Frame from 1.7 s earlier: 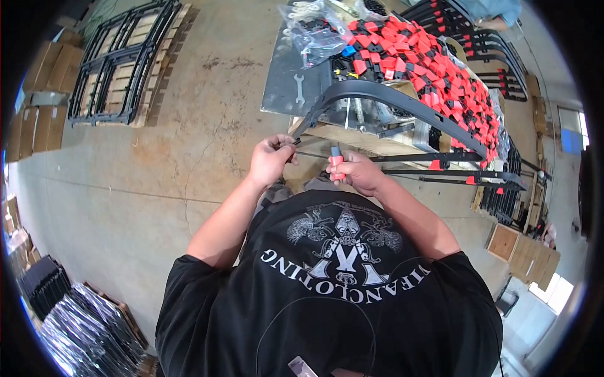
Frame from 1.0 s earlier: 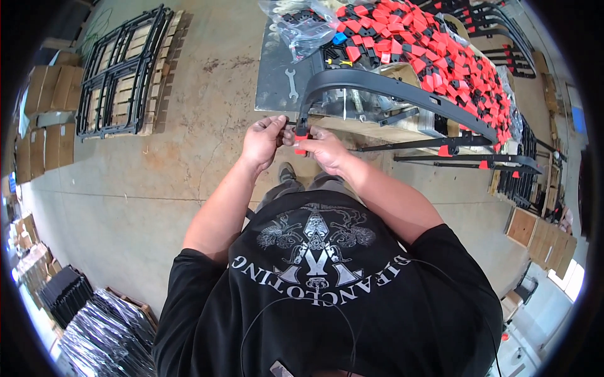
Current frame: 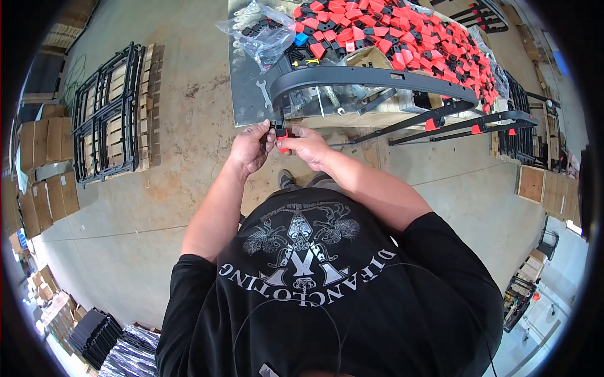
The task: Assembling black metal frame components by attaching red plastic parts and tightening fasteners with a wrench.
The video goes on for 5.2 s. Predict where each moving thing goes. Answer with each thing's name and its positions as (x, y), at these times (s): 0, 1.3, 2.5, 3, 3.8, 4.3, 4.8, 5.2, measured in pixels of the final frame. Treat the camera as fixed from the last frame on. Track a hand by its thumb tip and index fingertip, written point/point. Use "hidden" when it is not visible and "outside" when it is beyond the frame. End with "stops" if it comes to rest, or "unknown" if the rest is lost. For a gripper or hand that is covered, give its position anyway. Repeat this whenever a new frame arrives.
red and black plastic latch: (282, 140) (290, 142) (280, 131) stops
left hand: (266, 122)/(271, 127) (295, 150)/(294, 138) (273, 127)/(267, 132) stops
right hand: (278, 144)/(277, 137) (312, 114)/(291, 129) (286, 124)/(286, 127) (287, 115)/(286, 129) (281, 116)/(281, 126) (281, 116)/(277, 132) (317, 99)/(330, 86) (316, 101)/(326, 89)

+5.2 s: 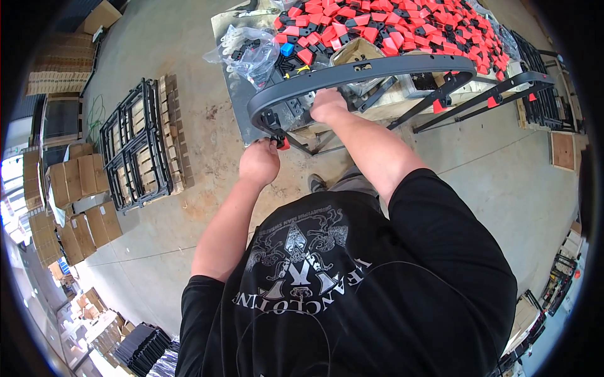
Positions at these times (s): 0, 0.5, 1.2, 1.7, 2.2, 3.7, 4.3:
metal ratchet wrench: hidden hidden (341, 162) (344, 157) (337, 165) (287, 176) (290, 174)
yellow and black T-handle hex key: (311, 92) (321, 94) (290, 151) (244, 165) (249, 160) stops
left hand: (274, 143)/(270, 148) (275, 140)/(271, 146) (299, 153)/(297, 143) (253, 154)/(252, 153) (254, 144)/(256, 144) (268, 138)/(265, 143) (268, 137)/(263, 143)
right hand: (319, 106)/(328, 91) (326, 107)/(333, 103) (347, 177)/(348, 170) (342, 165)/(339, 164) (337, 175)/(334, 173) (286, 151)/(288, 156) (285, 151)/(288, 153)

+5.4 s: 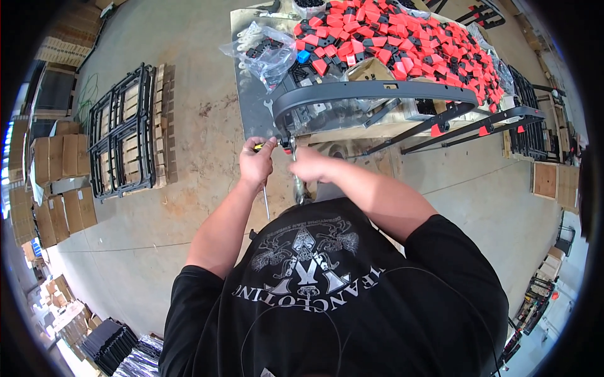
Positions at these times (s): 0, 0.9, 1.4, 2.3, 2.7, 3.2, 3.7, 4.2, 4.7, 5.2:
metal ratchet wrench: (297, 175) (293, 177) (298, 165) (295, 168) (295, 167) (294, 164) (298, 165) (295, 161) stops
left hand: (271, 140)/(268, 146) (270, 141)/(265, 147) (271, 142)/(267, 146) (270, 140)/(265, 145) (274, 170)/(265, 172) (274, 154)/(267, 155) (271, 161)/(271, 170) (273, 165)/(269, 171) (274, 168)/(267, 169) (274, 164)/(267, 162)
right hand: (291, 160)/(294, 158) (285, 171)/(287, 175) (291, 168)/(299, 167) (291, 176)/(297, 160) (291, 182)/(301, 164) (284, 186)/(303, 166) (294, 174)/(299, 166) stops

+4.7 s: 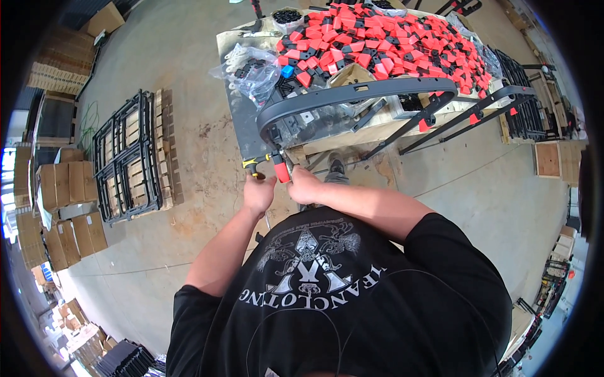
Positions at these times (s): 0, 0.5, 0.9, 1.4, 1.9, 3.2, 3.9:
metal ratchet wrench: (290, 172) (289, 171) (327, 162) (384, 185) (384, 165) (419, 146) (424, 140)
yellow and black T-handle hex key: (253, 170) (255, 168) (261, 164) (235, 182) (350, 144) (430, 117) (425, 119)
left hand: (271, 179)/(265, 180) (271, 175)/(265, 174) (269, 163)/(265, 164) (246, 173)/(246, 178) (354, 161)/(350, 153) (428, 131)/(420, 128) (429, 128)/(427, 130)
right hand: (289, 185)/(296, 175) (288, 183)/(296, 175) (318, 169)/(321, 166) (377, 186)/(376, 185) (381, 162)/(373, 147) (433, 112)/(426, 118) (431, 110)/(421, 118)

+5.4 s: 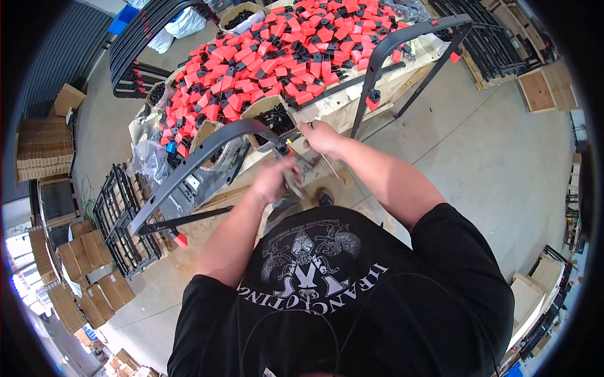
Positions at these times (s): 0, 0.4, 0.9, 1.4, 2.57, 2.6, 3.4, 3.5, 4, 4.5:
metal ratchet wrench: (291, 179) (296, 185) (295, 174) (301, 173) (297, 179) (297, 180) (299, 180) (297, 178) (280, 182) (212, 198)
yellow and black T-handle hex key: (310, 138) (307, 135) (313, 133) (317, 132) (311, 133) (311, 134) (313, 136) (310, 137) (310, 139) (335, 136)
left hand: (294, 165)/(296, 171) (298, 166)/(295, 173) (291, 156)/(291, 160) (299, 164)/(297, 168) (300, 162)/(294, 168) (299, 163)/(289, 166) (299, 165)/(279, 160) (299, 165)/(278, 161) (285, 174)/(275, 175) (224, 194)/(222, 193)
right hand: (299, 125)/(304, 137) (291, 136)/(312, 134) (294, 136)/(312, 136) (296, 132)/(310, 137) (292, 135)/(306, 135) (292, 135)/(306, 135) (308, 157)/(318, 154) (311, 161)/(321, 161) (301, 148)/(307, 133) (315, 139)/(329, 126)

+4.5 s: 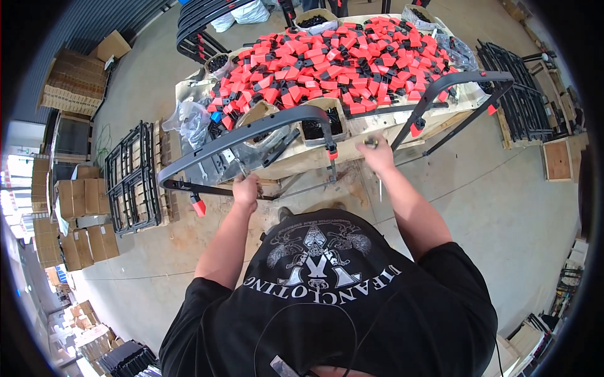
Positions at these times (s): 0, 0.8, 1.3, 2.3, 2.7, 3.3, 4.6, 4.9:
red and black plastic latch: (332, 153) (332, 153) (332, 153) (332, 146) (330, 149) (320, 156) (335, 149) (334, 150)
black U-shaped metal frame: (243, 135) (243, 135) (243, 135) (248, 144) (247, 144) (236, 148) (253, 154) (254, 151)
metal ratchet wrench: (244, 175) (233, 156) stops
yellow and black T-handle hex key: (373, 151) (241, 149) stops
left hand: (257, 175)/(255, 174) (233, 237)/(232, 233) (230, 229)/(231, 227) (209, 197)/(207, 200) (211, 198)/(208, 200) (206, 198)/(202, 205) (217, 196)/(214, 194) (215, 195)/(212, 189)
right hand: (357, 148)/(370, 140) (242, 169)/(245, 169) (268, 164)/(287, 167) (325, 149)/(343, 147) (333, 163)/(344, 165) (324, 150)/(334, 161) (330, 155)/(343, 148) (328, 155)/(337, 151)

